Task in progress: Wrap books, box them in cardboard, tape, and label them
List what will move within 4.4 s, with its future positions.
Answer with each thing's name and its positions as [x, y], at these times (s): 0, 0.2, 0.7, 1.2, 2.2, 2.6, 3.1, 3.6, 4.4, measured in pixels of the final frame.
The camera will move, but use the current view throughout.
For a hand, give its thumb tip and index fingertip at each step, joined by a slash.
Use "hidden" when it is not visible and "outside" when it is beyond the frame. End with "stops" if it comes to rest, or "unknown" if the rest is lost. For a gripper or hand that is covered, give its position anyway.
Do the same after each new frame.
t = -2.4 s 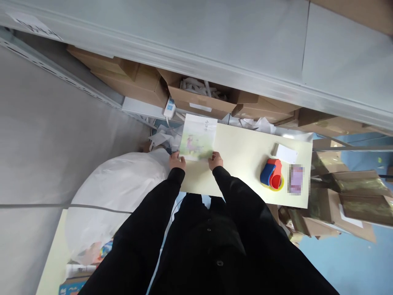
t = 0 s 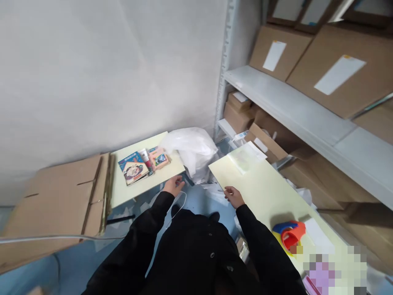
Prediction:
flattened carton with white labels and old tape: hidden [53, 201] [53, 201] [53, 201] [11, 209] [7, 212] outside outside outside
left hand: [183, 183]/[183, 179] [162, 186]/[161, 183] [146, 187]/[147, 184] [137, 195]/[136, 194] unknown
right hand: [224, 192]/[224, 190] [201, 185]/[201, 182] [171, 185]/[171, 182] [173, 184]/[171, 182] [73, 204]/[83, 191] [87, 198]/[97, 184] [93, 200]/[99, 191] [80, 209]/[81, 198] [95, 193]/[98, 189]

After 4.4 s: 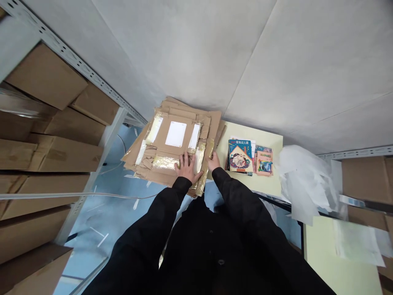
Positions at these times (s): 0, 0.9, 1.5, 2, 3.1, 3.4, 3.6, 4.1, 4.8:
brown cardboard box with white label: [215, 139] [224, 159] [232, 169] [290, 169] outside outside outside outside outside
left hand: [201, 172]/[194, 155] [208, 164]/[201, 147] [198, 164]/[193, 153] [229, 160]/[228, 160] outside outside outside outside outside
right hand: [207, 157]/[207, 154] [229, 164]/[231, 154] [268, 172]/[265, 160] [361, 216]/[351, 190] outside outside outside outside outside

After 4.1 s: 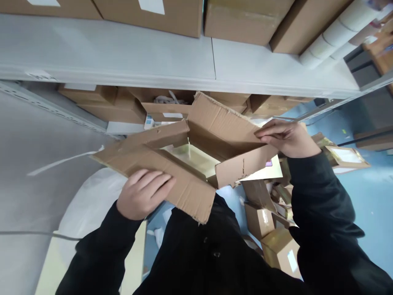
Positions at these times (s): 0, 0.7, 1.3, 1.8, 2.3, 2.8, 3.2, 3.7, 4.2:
brown cardboard box with white label: [193, 157] [216, 152] [208, 148] [206, 151] [205, 151] [204, 158] [204, 157] [202, 155] [201, 159]
left hand: [162, 184]/[175, 183] [230, 173]/[231, 176] [216, 187]/[195, 191] [187, 177]/[185, 160] [182, 181]/[180, 164] [183, 184]/[181, 168] [178, 174]/[175, 164] [175, 165]/[168, 155] [171, 171]/[167, 159]
right hand: [260, 138]/[256, 137] [239, 127]/[235, 123] [237, 161]/[234, 139] [232, 170]/[228, 149] [244, 170]/[230, 169] [238, 175]/[232, 172] [241, 161]/[235, 158] [231, 159]/[238, 145] [225, 137]/[226, 122]

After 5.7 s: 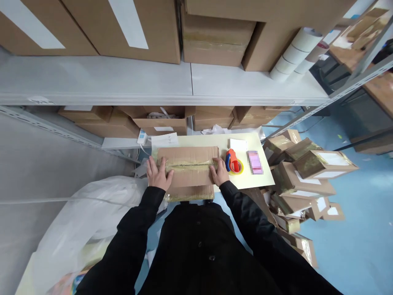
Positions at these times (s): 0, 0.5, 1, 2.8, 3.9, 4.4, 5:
brown cardboard box with white label: [187, 169] [187, 171] [187, 171] [187, 171] [179, 178] stops
red and blue tape dispenser: [233, 161] [233, 161] [233, 161] [228, 142] [189, 162] [194, 162] [199, 163]
left hand: [172, 171]/[163, 159] [189, 186]/[180, 163] [190, 189]/[179, 164] [193, 192]/[186, 167] [167, 160]/[168, 166] [153, 168]/[155, 173] [166, 173]/[156, 159]
right hand: [212, 167]/[213, 160] [211, 166]/[214, 160] [201, 172]/[206, 159] [238, 140]/[238, 151] [191, 155]/[200, 161] unknown

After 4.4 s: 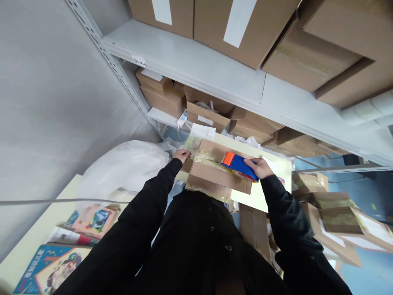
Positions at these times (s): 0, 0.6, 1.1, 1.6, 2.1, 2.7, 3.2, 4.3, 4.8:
brown cardboard box with white label: [216, 170] [217, 170] [220, 168] [229, 167] [232, 165] [232, 165] [230, 165] [228, 169] [235, 172]
red and blue tape dispenser: [236, 164] [239, 167] [247, 170] [276, 179] [280, 180] [273, 180] [281, 180] [278, 197] [278, 197]
left hand: [191, 151]/[190, 156] [203, 161]/[198, 145] [209, 183]/[207, 152] [219, 180]/[211, 151] [256, 196]/[253, 167] [255, 199]/[250, 178] [259, 198]/[256, 174] [200, 165]/[198, 161] [206, 159]/[203, 147]

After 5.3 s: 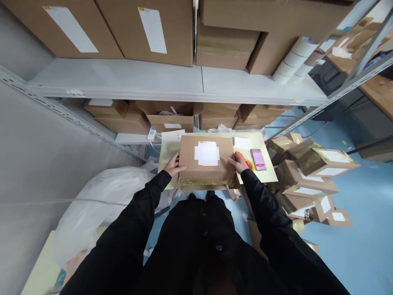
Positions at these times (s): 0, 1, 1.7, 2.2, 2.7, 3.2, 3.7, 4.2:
brown cardboard box with white label: [207, 161] [206, 165] [205, 166] [204, 170] [205, 168] [203, 167] [206, 166] [207, 167]
left hand: [186, 168]/[179, 153] [168, 151]/[162, 143] [186, 159]/[189, 152] [192, 180]/[193, 149] [188, 178]/[191, 172] [169, 165]/[173, 156] [185, 173]/[175, 157] [186, 177]/[176, 164]
right hand: [228, 159]/[232, 153] [245, 153]/[247, 146] [230, 175]/[224, 173] [219, 208]/[218, 204] [226, 173]/[220, 147] [226, 167]/[223, 146] [229, 148]/[232, 140] [234, 179]/[238, 166]

